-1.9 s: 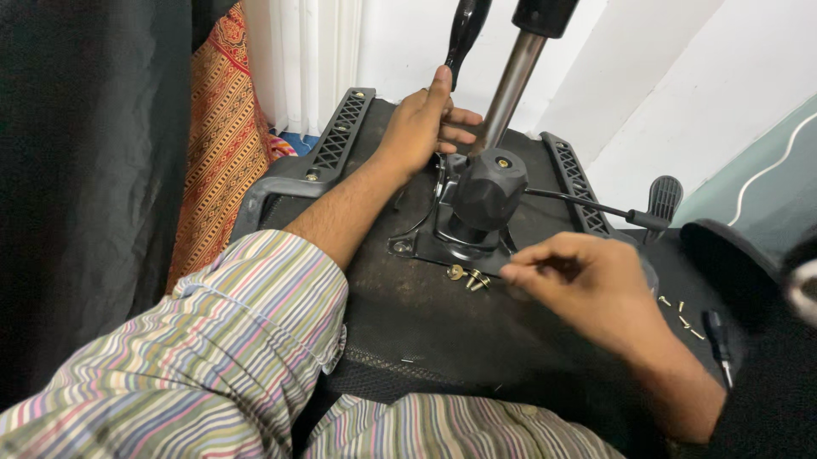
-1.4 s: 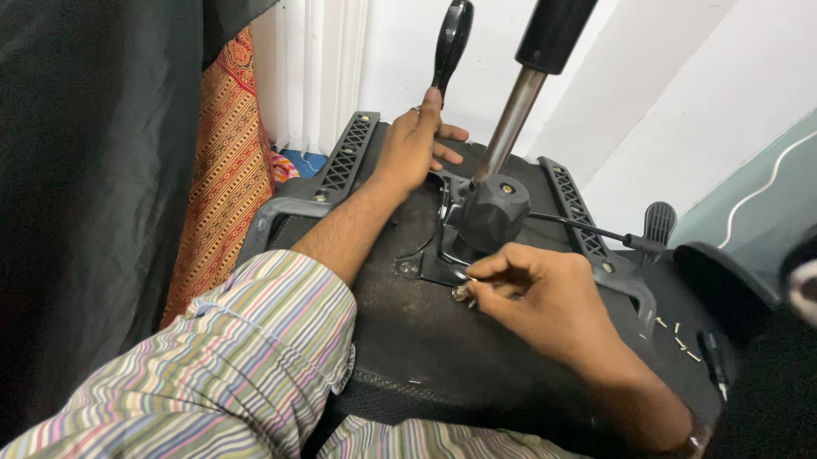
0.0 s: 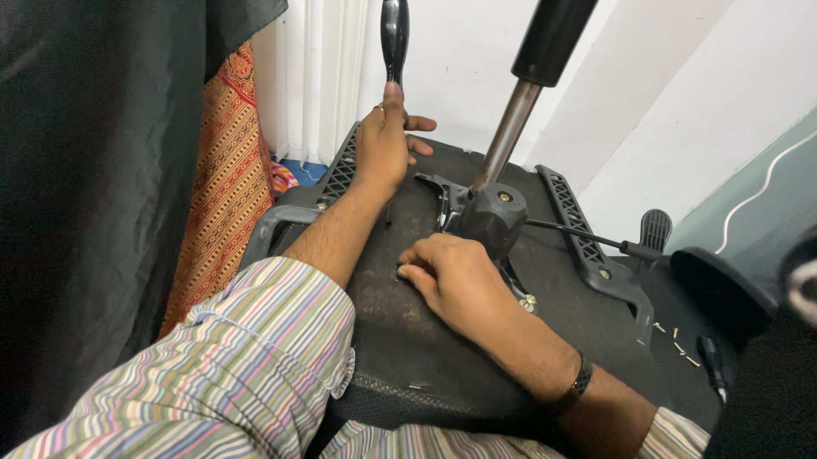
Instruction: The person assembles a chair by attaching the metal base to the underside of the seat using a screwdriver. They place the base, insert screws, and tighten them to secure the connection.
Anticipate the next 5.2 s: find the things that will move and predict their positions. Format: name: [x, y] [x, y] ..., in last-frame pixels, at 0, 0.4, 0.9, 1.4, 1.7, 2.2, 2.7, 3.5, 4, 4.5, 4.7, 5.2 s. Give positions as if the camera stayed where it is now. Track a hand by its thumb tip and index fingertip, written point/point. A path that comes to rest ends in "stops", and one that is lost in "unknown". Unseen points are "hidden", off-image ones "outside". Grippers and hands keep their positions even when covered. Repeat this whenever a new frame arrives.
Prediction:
black-handled screwdriver: [394, 77] [395, 73] [396, 74] [396, 79] [386, 82] [403, 102] [420, 122] [466, 129] [464, 133] [399, 97] [386, 94] [386, 91]
left hand: [390, 82]/[412, 120] [390, 79]/[412, 119] [391, 84]/[412, 125] [391, 87]/[407, 131] [383, 90]/[401, 128] [384, 85]/[404, 117] [445, 123]/[446, 149] [502, 169]/[465, 166] [495, 161]/[464, 170] [421, 109]/[430, 125] [409, 101]/[413, 122] [410, 98]/[420, 115]
right hand: [400, 270]/[409, 261] [402, 275]/[406, 262] [399, 274]/[405, 254] [397, 274]/[418, 262] [395, 278]/[399, 240] [460, 315]/[466, 290] [475, 324]/[474, 303] [516, 197]/[512, 190] [510, 198]/[509, 189] [510, 199]/[511, 191] [509, 200]/[516, 194] [509, 185]/[508, 188]

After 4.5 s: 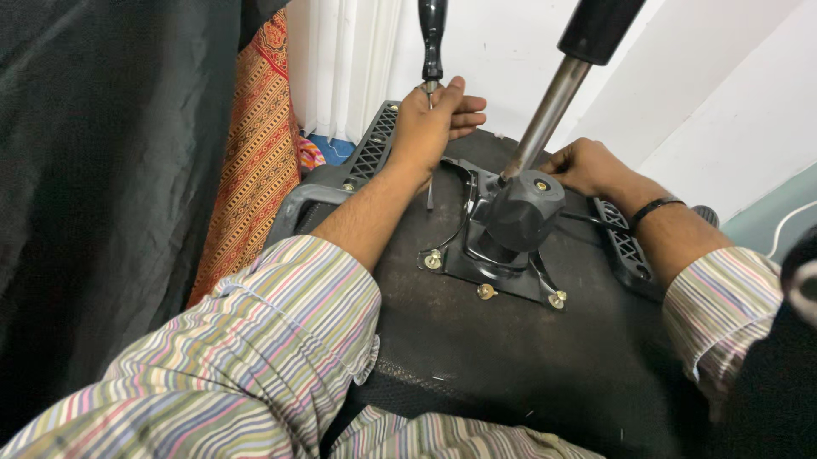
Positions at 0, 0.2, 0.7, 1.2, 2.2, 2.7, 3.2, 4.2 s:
black-handled screwdriver: [431, 69] [418, 66] [419, 61] [426, 61] [429, 61] [428, 73] [415, 99] [430, 107]
brass bolt with washer: [486, 292] [486, 292] [486, 292] [486, 292] [486, 292] [489, 293] [502, 134] [457, 156]
left hand: [455, 82]/[463, 100] [443, 73]/[445, 97] [444, 69]/[453, 89] [452, 72]/[457, 95] [454, 72]/[457, 97] [453, 84]/[442, 112] [439, 109]/[438, 131] [449, 119]/[436, 138]
right hand: [542, 184]/[543, 175] [541, 184]/[548, 179] [541, 169]/[540, 172] [542, 184]/[553, 191] [530, 262]/[558, 292] [496, 305]/[493, 291] [522, 123]/[514, 132] [461, 153]/[458, 156]

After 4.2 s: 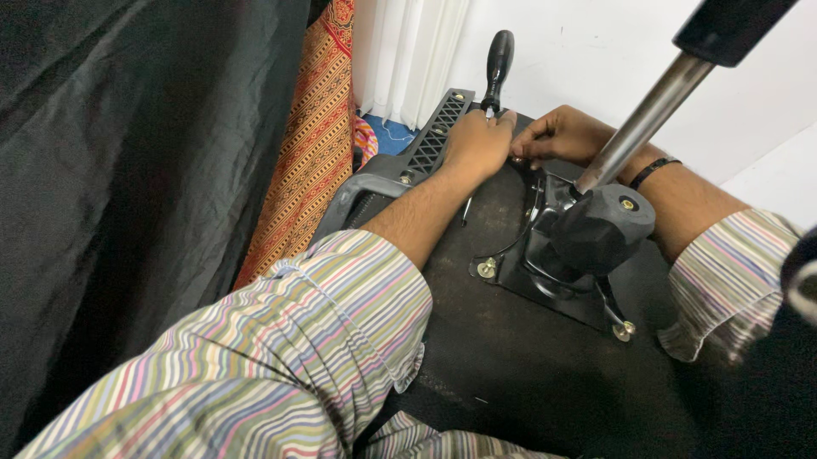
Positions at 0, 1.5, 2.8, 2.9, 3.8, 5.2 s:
black-handled screwdriver: [492, 99] [489, 93] [680, 93] [727, 86] [773, 72] [707, 73]
left hand: [511, 115]/[492, 134] [513, 103]/[491, 124] [655, 106]/[624, 151] [696, 114]/[646, 146] [615, 131]/[604, 142] [613, 135]/[601, 143]
right hand: [518, 152]/[514, 155] [516, 154]/[516, 153] [732, 86]/[718, 54] [794, 37]/[772, 20] outside/[796, 54] outside

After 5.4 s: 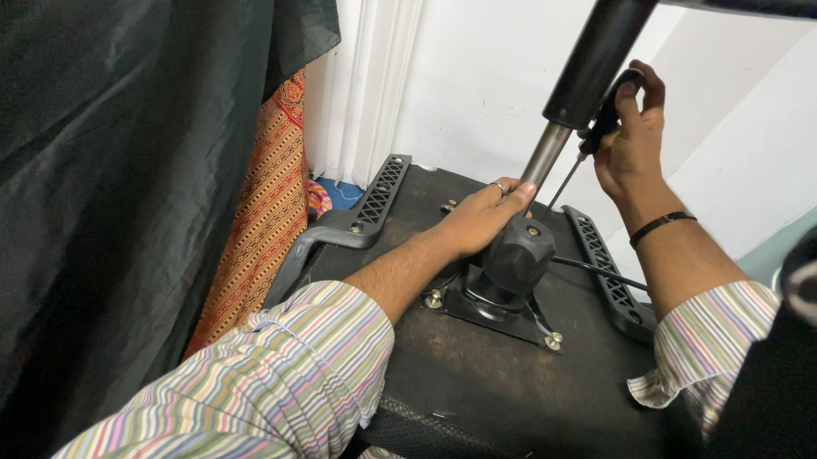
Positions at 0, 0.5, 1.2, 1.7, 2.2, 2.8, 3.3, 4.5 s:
black-handled screwdriver: [591, 143] [590, 142] [584, 141] [584, 140] [589, 143] [590, 144] [584, 126] [594, 143]
brass bolt with washer: hidden hidden hidden hidden hidden [543, 231] [554, 219] [542, 230]
left hand: [530, 186]/[528, 191] [528, 184]/[527, 193] [523, 183]/[521, 191] [521, 182]/[523, 191] [514, 151]/[520, 199] [539, 129]/[524, 188] [527, 130]/[522, 196] [538, 142]/[537, 200]
right hand: [621, 87]/[634, 67] [604, 89]/[617, 74] [591, 95]/[604, 69] [596, 105]/[612, 72] [598, 107]/[611, 72] [614, 101]/[619, 65] [599, 80]/[599, 41] [614, 102]/[650, 58]

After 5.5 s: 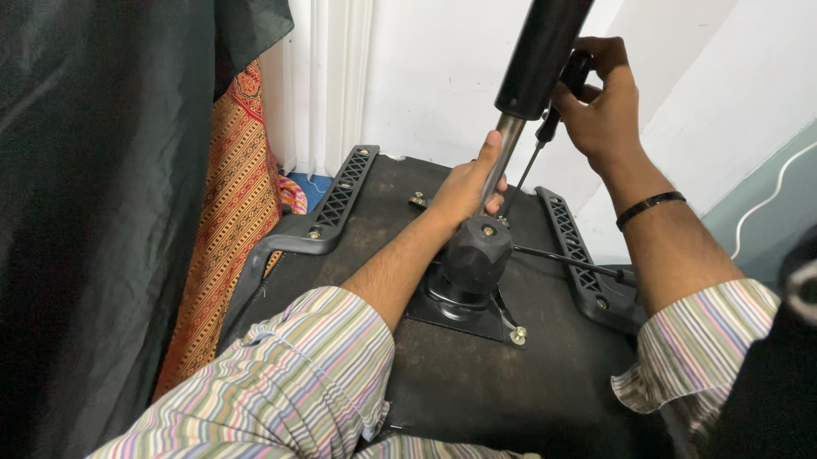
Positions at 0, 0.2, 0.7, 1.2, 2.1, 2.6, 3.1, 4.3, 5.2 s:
black-handled screwdriver: [546, 130] [556, 132] [550, 128] [549, 124] [553, 118] [555, 113] [552, 116] [553, 112] [562, 107]
brass bolt with washer: [502, 221] [503, 220] [506, 217] [509, 215] [518, 211] stops
left hand: [490, 135]/[499, 190] [491, 135]/[500, 188] [461, 123]/[501, 172] [549, 41]/[512, 70] [558, 139]/[534, 132] [557, 130]/[547, 117] [568, 131]/[545, 111] [560, 128]/[535, 89] [559, 132]/[551, 81]
right hand: [555, 86]/[577, 51] [572, 86]/[588, 46] [560, 85]/[592, 51] [565, 89]/[585, 50] [562, 87]/[586, 53] [564, 82]/[578, 50] [559, 90]/[573, 68] [563, 87]/[582, 54] [573, 99]/[572, 60]

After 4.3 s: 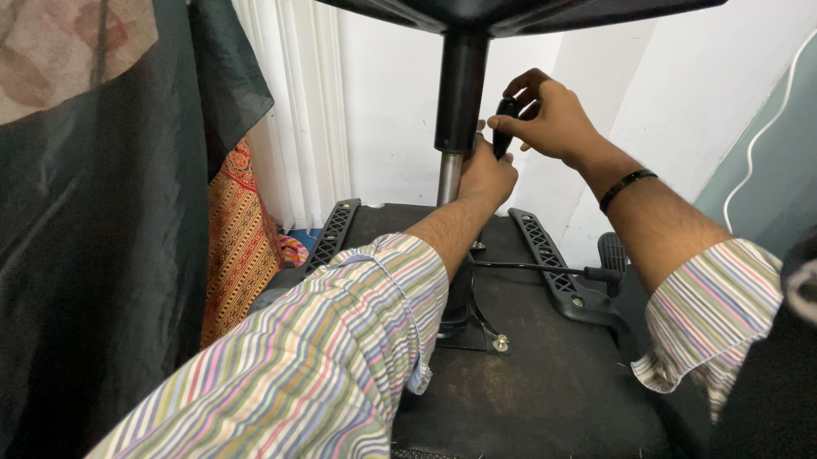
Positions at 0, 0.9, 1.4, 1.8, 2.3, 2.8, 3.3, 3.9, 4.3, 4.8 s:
black-handled screwdriver: [500, 147] [505, 141] [509, 150] [505, 147] [501, 146] [514, 155] [512, 156] [513, 155] stops
left hand: [511, 159]/[482, 128] [509, 163]/[493, 119] [517, 163]/[490, 127] [511, 162]/[490, 127] [516, 155]/[486, 124] [525, 164]/[505, 132] [528, 164]/[502, 133] [526, 162]/[506, 139] [525, 164]/[513, 143] [521, 167]/[514, 138]
right hand: [500, 125]/[511, 94] [510, 135]/[503, 101] [497, 127]/[506, 114] [493, 128]/[497, 106] [495, 133]/[498, 108] [498, 134]/[504, 111] [499, 135]/[511, 108] [507, 129]/[533, 101] [514, 125]/[526, 107] [515, 135]/[534, 106]

